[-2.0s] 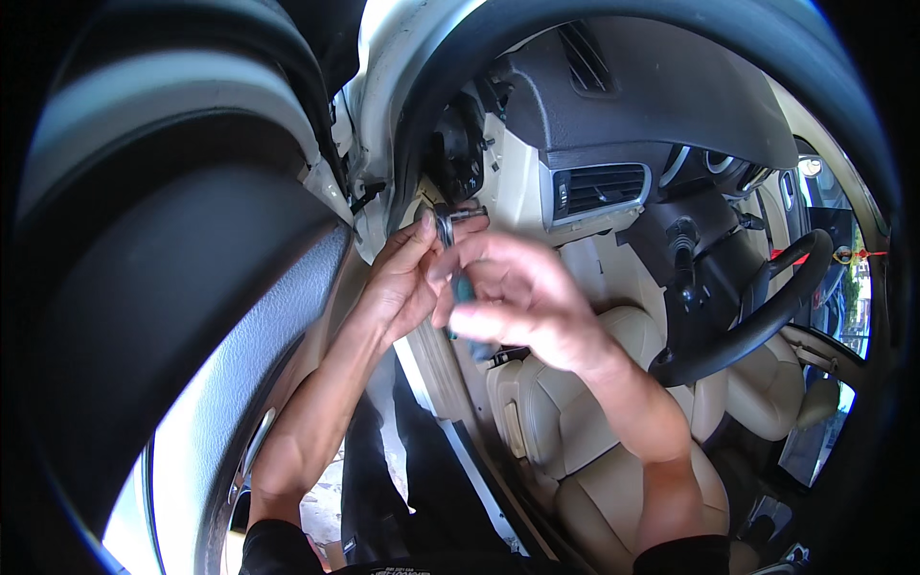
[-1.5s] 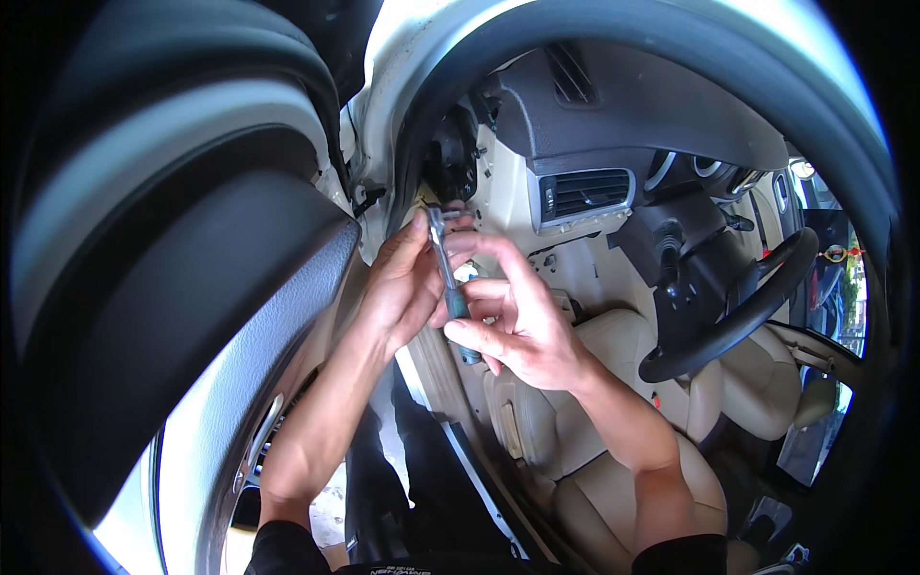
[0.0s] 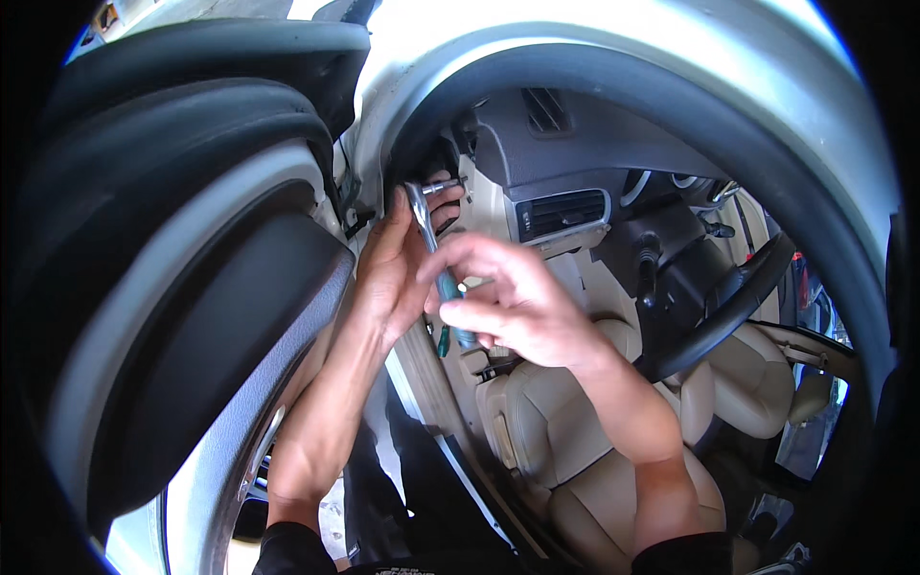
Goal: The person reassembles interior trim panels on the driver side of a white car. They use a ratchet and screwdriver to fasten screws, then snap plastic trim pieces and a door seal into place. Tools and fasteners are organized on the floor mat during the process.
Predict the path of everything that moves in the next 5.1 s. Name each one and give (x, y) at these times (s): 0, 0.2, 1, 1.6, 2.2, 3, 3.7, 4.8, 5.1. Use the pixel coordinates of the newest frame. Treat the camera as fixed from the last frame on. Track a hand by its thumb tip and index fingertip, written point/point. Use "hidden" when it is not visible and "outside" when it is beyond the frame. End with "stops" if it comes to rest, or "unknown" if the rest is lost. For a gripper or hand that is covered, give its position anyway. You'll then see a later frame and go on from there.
ratchet wrench with green handle: (441, 264) (446, 265) (429, 259) (439, 258) (453, 250) (446, 188) (442, 259) (446, 248) (436, 257)
left hand: (393, 190)/(439, 183) (395, 185)/(445, 180) (399, 190)/(443, 187) (403, 195)/(444, 193) (405, 196)/(446, 199) (387, 193)/(439, 184) (395, 188)/(440, 189) (404, 198)/(437, 192) (414, 198)/(440, 190)
right hand: (437, 301)/(418, 268) (484, 261)/(433, 253) (454, 231)/(426, 266) (459, 207)/(432, 248) (483, 162)/(425, 228) (518, 146)/(429, 208) (496, 166)/(426, 246) (473, 179)/(424, 242) (445, 211)/(420, 268)

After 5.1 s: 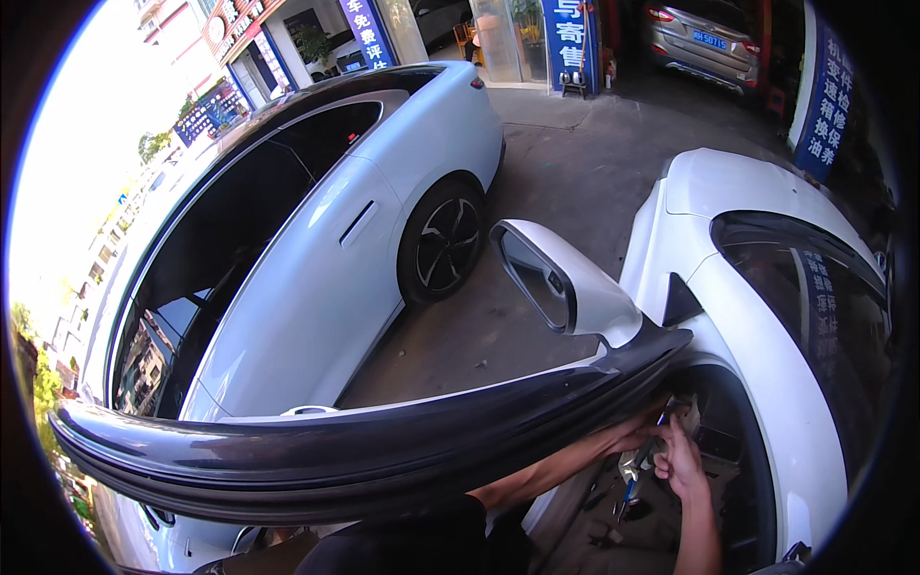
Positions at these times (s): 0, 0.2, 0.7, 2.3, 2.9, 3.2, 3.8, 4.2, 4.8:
ratchet wrench with green handle: (655, 436) (681, 426) hidden (669, 439) (678, 429) (680, 435) (662, 432) (683, 421) (667, 431)
right hand: (679, 414)/(648, 434) (707, 406)/(671, 415) (717, 398)/(690, 396) (700, 424)/(670, 425) (715, 415)/(679, 412) (705, 419)/(669, 428) (692, 423)/(662, 429) (697, 433)/(684, 417) (652, 456)/(657, 439)

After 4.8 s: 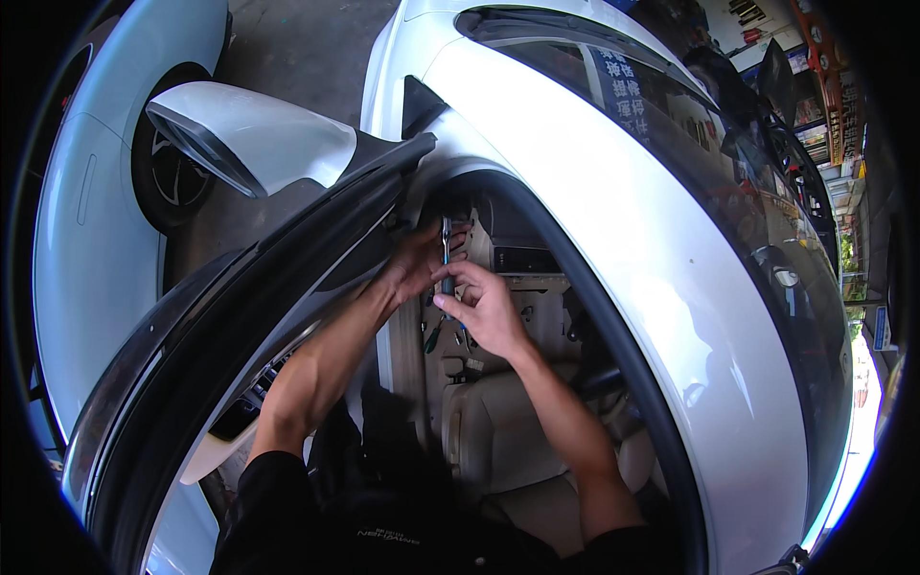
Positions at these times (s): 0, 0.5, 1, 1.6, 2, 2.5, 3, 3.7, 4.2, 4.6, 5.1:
ratchet wrench with green handle: (447, 260) (444, 262) (440, 263) (415, 375) (415, 395) (480, 340) (455, 345) stops
small dark screw: hidden hidden hidden hidden hidden hidden (435, 282) (428, 273) (427, 267) (428, 237) (431, 235)
left hand: (436, 218)/(457, 222) (436, 222)/(457, 229) (437, 220)/(458, 227) (392, 342)/(398, 339) (399, 371)/(404, 375) (437, 305)/(440, 304) (434, 280)/(434, 286) (420, 276)/(428, 271) (420, 269)/(425, 264) (423, 241)/(427, 232) (427, 240)/(430, 233)
right hand: (436, 296)/(436, 275) (448, 277)/(441, 260) (435, 302)/(435, 275) (415, 378)/(416, 367) (405, 378)/(407, 392) (492, 320)/(477, 327) (459, 329)/(452, 338) (449, 337)/(456, 338) (451, 315)/(458, 312) (456, 285)/(464, 285) (446, 247)/(460, 239)

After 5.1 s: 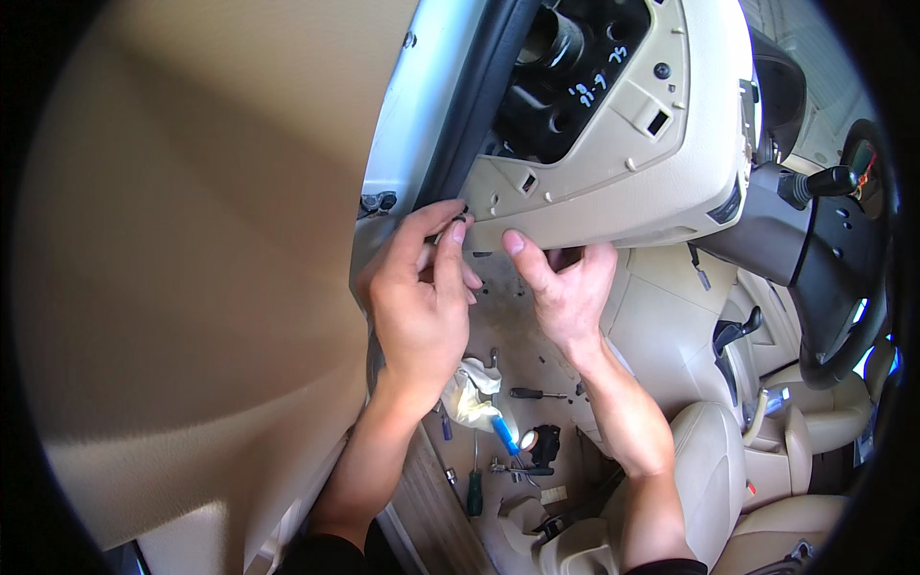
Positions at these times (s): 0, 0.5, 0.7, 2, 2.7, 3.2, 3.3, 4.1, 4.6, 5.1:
ratchet wrench with green handle: (523, 470) (523, 470) (523, 470) (523, 470) (523, 470) (523, 470) (523, 470) (523, 470) (533, 465) (577, 436)
small dark screw: (464, 216) hidden hidden hidden hidden hidden hidden hidden hidden (483, 192)
left hand: (458, 231)/(459, 214) (471, 196)/(472, 196) (477, 196)/(477, 198) (481, 200)/(475, 188) (479, 201)/(470, 186) (480, 196)/(472, 196) (477, 194)/(470, 192) (480, 192)/(474, 192) (485, 194)/(478, 191) (425, 229)/(451, 228)
right hand: (507, 235)/(522, 221) (502, 238)/(516, 217) (499, 240)/(514, 219) (500, 239)/(506, 222) (500, 241)/(503, 215) (523, 255)/(537, 230) (547, 275)/(556, 244) (510, 469)/(510, 461) (529, 467)/(527, 460) (552, 420)/(546, 410)

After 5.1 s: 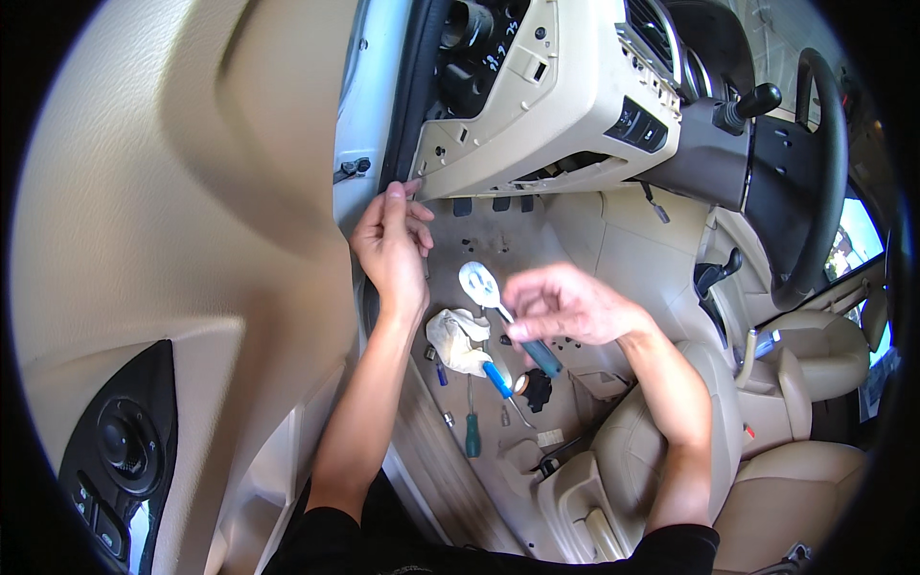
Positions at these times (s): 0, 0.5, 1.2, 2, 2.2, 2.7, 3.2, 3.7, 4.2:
ratchet wrench with green handle: (510, 319) (431, 225) (436, 213) (425, 221) (452, 191) (431, 208) (422, 222) stops
left hand: (395, 185)/(419, 184) (382, 167)/(417, 168) (392, 155)/(421, 172) (387, 151)/(423, 171) (380, 147)/(422, 160) (371, 151)/(412, 159) (371, 151)/(415, 157) (371, 152)/(416, 154) (378, 158)/(417, 162)
right hand: (512, 332)/(510, 328) (412, 219)/(423, 218) (424, 212)/(426, 195) (447, 220)/(408, 228) (506, 182)/(425, 204) (511, 173)/(417, 202) (455, 230)/(414, 247) (432, 264)/(410, 249) (423, 266)/(403, 242)

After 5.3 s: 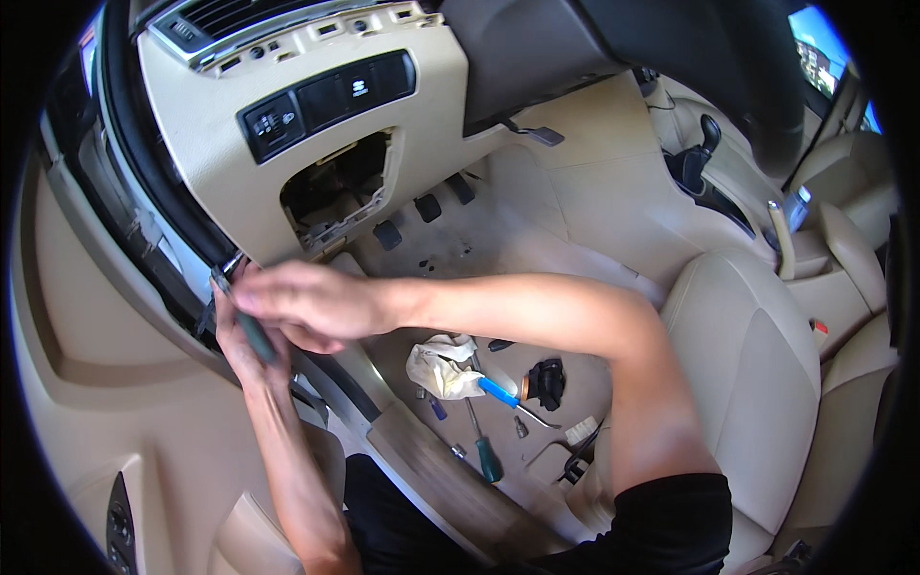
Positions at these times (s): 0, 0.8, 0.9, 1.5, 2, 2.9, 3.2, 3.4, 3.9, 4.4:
ratchet wrench with green handle: (241, 313) (216, 304) (229, 317) (231, 315) (198, 296) (246, 308) (269, 312) (270, 312) (270, 293) (269, 297)
left hand: (217, 287)/(240, 264) (211, 283)/(242, 263) (209, 284)/(240, 261) (214, 282)/(244, 280) (210, 283)/(240, 269) (214, 277)/(252, 259) (220, 273)/(261, 248) (222, 268)/(266, 244) (219, 264)/(266, 241) (227, 263)/(268, 240)
right hand: (252, 288)/(241, 322) (243, 288)/(243, 344) (243, 292)/(242, 345) (238, 298)/(248, 343) (252, 266)/(227, 321) (271, 260)/(243, 306) (265, 275)/(255, 315) (270, 311)/(276, 332) (274, 317)/(265, 302) (279, 346)/(269, 326)

